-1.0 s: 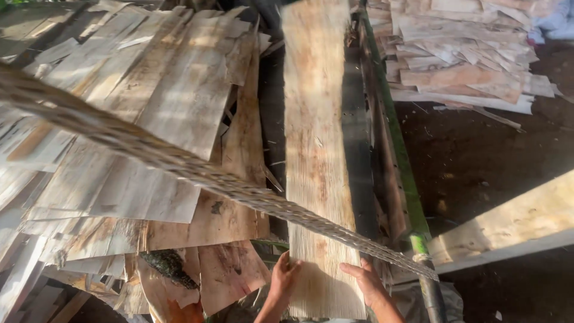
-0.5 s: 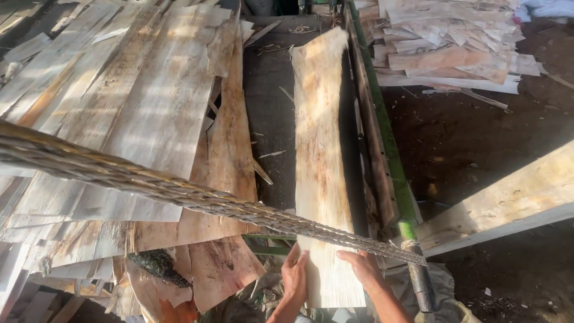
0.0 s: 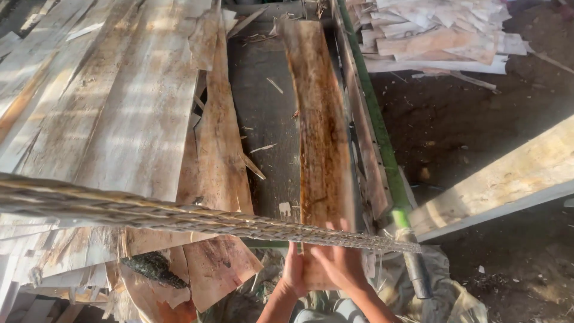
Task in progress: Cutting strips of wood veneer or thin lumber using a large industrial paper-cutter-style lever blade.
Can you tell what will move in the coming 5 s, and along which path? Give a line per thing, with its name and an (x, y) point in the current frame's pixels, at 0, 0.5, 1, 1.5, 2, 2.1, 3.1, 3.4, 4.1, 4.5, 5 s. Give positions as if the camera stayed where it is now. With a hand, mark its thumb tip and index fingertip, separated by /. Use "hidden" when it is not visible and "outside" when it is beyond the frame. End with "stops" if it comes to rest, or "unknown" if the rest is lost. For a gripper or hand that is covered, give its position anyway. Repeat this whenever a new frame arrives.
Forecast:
long wood veneer strip, pale on one side and brown on the other: (323, 148) (320, 155) (320, 159) (323, 153) (324, 138) (322, 131) (327, 127) (327, 130) (329, 129) (324, 125) (318, 146)
green cutter lever blade with metal handle: (375, 130) (375, 130) (375, 130) (383, 126) (371, 129) (366, 127) (373, 135) (374, 138) (365, 148) (370, 142) (380, 150)
left hand: (301, 234)/(333, 236) (316, 273)/(312, 262) (309, 281)/(303, 261) (311, 280)/(310, 261) (315, 261)/(317, 252) (314, 256)/(314, 245) (321, 220)/(317, 207) (318, 226)/(314, 213) (320, 213)/(315, 204) (315, 212)/(313, 201) (304, 247)/(303, 242)
right hand: (316, 250)/(335, 223) (351, 269)/(356, 262) (404, 256)/(385, 252) (406, 262)/(403, 233) (400, 266)/(401, 250) (388, 267)/(393, 255) (393, 271)/(398, 260) (393, 272)/(398, 265) (372, 274)/(379, 263) (388, 280)/(387, 272) (387, 266)/(391, 273)

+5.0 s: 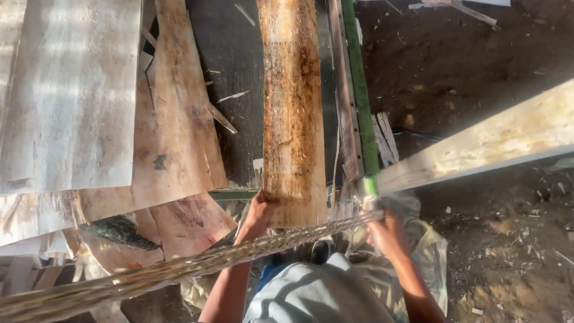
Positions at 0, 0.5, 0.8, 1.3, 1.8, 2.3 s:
long wood veneer strip, pale on one side and brown on the other: (292, 90) (289, 102) (288, 101) (282, 100) (270, 99) (272, 104)
left hand: (281, 201)/(281, 195) (281, 231)/(279, 222) (279, 229)/(280, 219) (273, 213)/(271, 202) (309, 213)/(287, 191) (267, 215)/(258, 201)
right hand: (364, 215)/(367, 221) (338, 207)/(335, 205) (342, 214)/(341, 214) unknown

